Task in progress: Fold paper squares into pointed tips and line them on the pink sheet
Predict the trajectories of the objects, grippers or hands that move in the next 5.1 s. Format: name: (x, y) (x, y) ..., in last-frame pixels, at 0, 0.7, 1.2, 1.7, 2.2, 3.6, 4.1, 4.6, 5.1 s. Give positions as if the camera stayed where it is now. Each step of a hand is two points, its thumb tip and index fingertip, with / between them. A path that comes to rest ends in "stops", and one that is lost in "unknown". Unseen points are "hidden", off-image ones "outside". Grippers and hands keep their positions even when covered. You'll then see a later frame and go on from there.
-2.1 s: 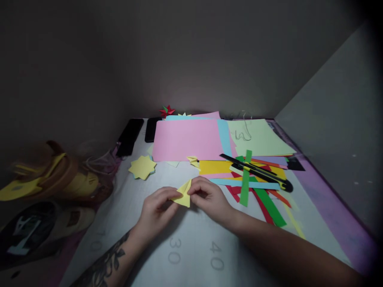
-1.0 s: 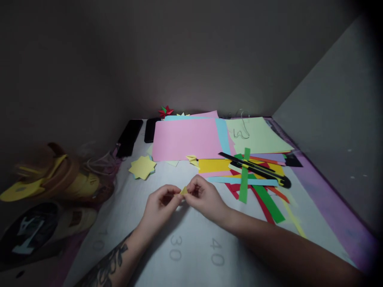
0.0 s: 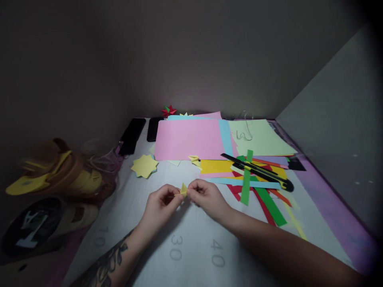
folded yellow paper tip: (184, 191) (185, 191) (186, 195) (181, 199) (183, 196) (186, 189) (185, 193) (184, 201) (185, 200)
left hand: (183, 196)/(180, 199) (178, 198)/(182, 199) (187, 208)/(181, 202) (181, 193)/(169, 190) (181, 191)/(172, 191) (178, 196)/(175, 200) (185, 196)/(180, 186) (185, 200)/(181, 188) (187, 203)/(178, 193)
right hand: (188, 191)/(191, 195) (190, 187)/(193, 189) (191, 190)/(194, 194) (190, 193)/(187, 196) (189, 195)/(186, 200) (192, 191)/(194, 194) (186, 195)/(195, 189) (190, 189)/(198, 183) (189, 196)/(191, 202)

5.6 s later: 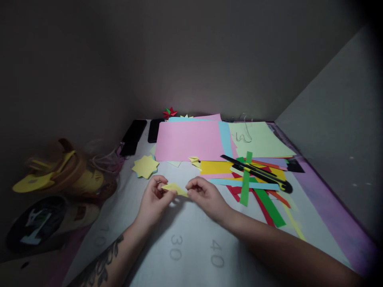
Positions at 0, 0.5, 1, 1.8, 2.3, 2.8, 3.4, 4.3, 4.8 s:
folded yellow paper tip: (176, 190) (181, 198) (183, 194) (190, 199) (185, 189) (185, 196) (187, 200) (188, 202) (185, 199)
left hand: (175, 190)/(165, 183) (176, 191)/(176, 197) (178, 191)/(179, 186) (181, 196)/(182, 194) (175, 188)/(174, 189) (179, 196)/(181, 194) (183, 199)/(186, 197) (185, 200)/(187, 202) (182, 197)/(183, 200)
right hand: (188, 192)/(189, 195) (189, 198)/(190, 205) (191, 193)/(191, 194) (189, 187)/(190, 193) (186, 188)/(185, 188) (189, 192)/(186, 194) (191, 194)/(189, 200) stops

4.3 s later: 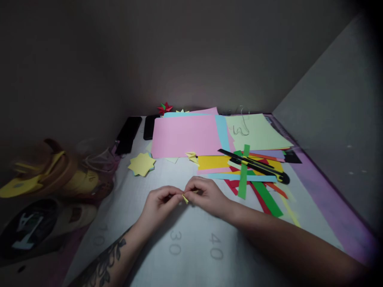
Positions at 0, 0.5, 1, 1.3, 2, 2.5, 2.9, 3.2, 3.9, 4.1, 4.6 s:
folded yellow paper tip: (186, 199) (183, 195) (181, 195) (179, 193) (184, 199) (183, 195) (183, 191) (176, 189) (187, 187) (187, 172) (181, 154)
left hand: (182, 196)/(184, 198) (179, 193)/(181, 197) (181, 194)/(180, 193) (183, 198)/(179, 185) (181, 195)/(181, 199) (182, 197)/(182, 201) (181, 192)/(179, 192) (172, 184)/(171, 192) (163, 181)/(163, 188) (151, 172)/(153, 173) (146, 171)/(147, 170)
right hand: (186, 193)/(186, 198) (187, 193)/(186, 197) (187, 191)/(187, 196) (187, 191)/(187, 195) (186, 190)/(186, 197) (186, 187)/(188, 192) (189, 183)/(190, 188) (186, 187)/(187, 194) (191, 182)/(189, 181) (192, 168)/(187, 169) (184, 165)/(180, 166)

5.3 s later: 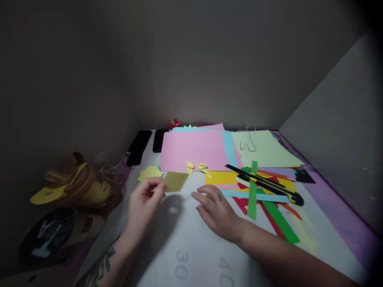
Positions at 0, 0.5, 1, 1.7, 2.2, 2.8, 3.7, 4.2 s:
yellow paper square: (174, 182) (188, 209) (190, 208) (192, 208) (192, 211) (193, 212) stops
left hand: (162, 185)/(162, 185) (184, 203)/(182, 199) (183, 207)/(183, 203) (187, 213)/(183, 223) (188, 214)/(180, 225) (188, 213)/(181, 225) (188, 214)/(181, 223) (189, 216)/(190, 220)
right hand: (202, 207)/(192, 200) (201, 215)/(192, 216) (198, 208)/(205, 211) (194, 208)/(202, 211) (194, 209)/(202, 211) (194, 207)/(202, 210) (201, 204)/(202, 208) (201, 206)/(199, 211)

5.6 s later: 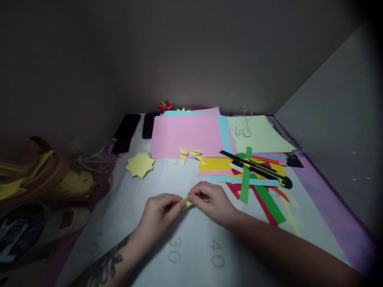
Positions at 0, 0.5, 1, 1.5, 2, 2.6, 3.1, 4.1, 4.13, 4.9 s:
yellow paper square: (187, 203) (186, 199) (186, 200) (187, 190) (181, 199) (179, 197) (184, 191) (183, 197) (183, 197) (187, 199)
left hand: (183, 204)/(185, 206) (180, 202)/(179, 200) (180, 202)/(181, 201) (181, 199)/(179, 199) (184, 203)/(184, 194) (185, 204)/(183, 192) (186, 206)/(177, 187) (182, 206)/(175, 195) (182, 206)/(175, 195) (180, 204)/(177, 193)
right hand: (191, 195)/(190, 201) (193, 192)/(194, 198) (193, 192)/(194, 199) (183, 199)/(186, 198) (187, 199)/(192, 203) (186, 196)/(191, 200) (190, 189)/(197, 196) (199, 189)/(197, 186) (197, 192)/(195, 190) (194, 192)/(191, 198)

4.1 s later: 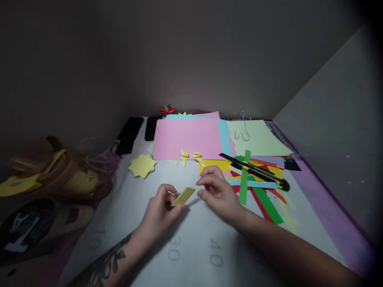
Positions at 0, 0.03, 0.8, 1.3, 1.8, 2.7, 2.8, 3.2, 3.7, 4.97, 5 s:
yellow paper square: (183, 197) (183, 197) (187, 199) (181, 192) (185, 190) (183, 189) stops
left hand: (182, 206)/(175, 195) (182, 205)/(175, 195) (180, 204)/(178, 193) (173, 196)/(169, 195) (178, 205)/(185, 203) (177, 206)/(185, 204) (178, 207)/(187, 201) (178, 208)/(187, 203) (178, 209)/(186, 204) (176, 193)/(175, 198) (176, 193)/(175, 198)
right hand: (198, 189)/(197, 186) (197, 192)/(195, 190) (194, 193)/(190, 198) (190, 207)/(183, 208) (196, 196)/(191, 200) (191, 189)/(190, 194) (191, 189)/(190, 193) (191, 189)/(190, 193) (195, 188)/(195, 187) (194, 203)/(183, 206) (194, 203)/(183, 205)

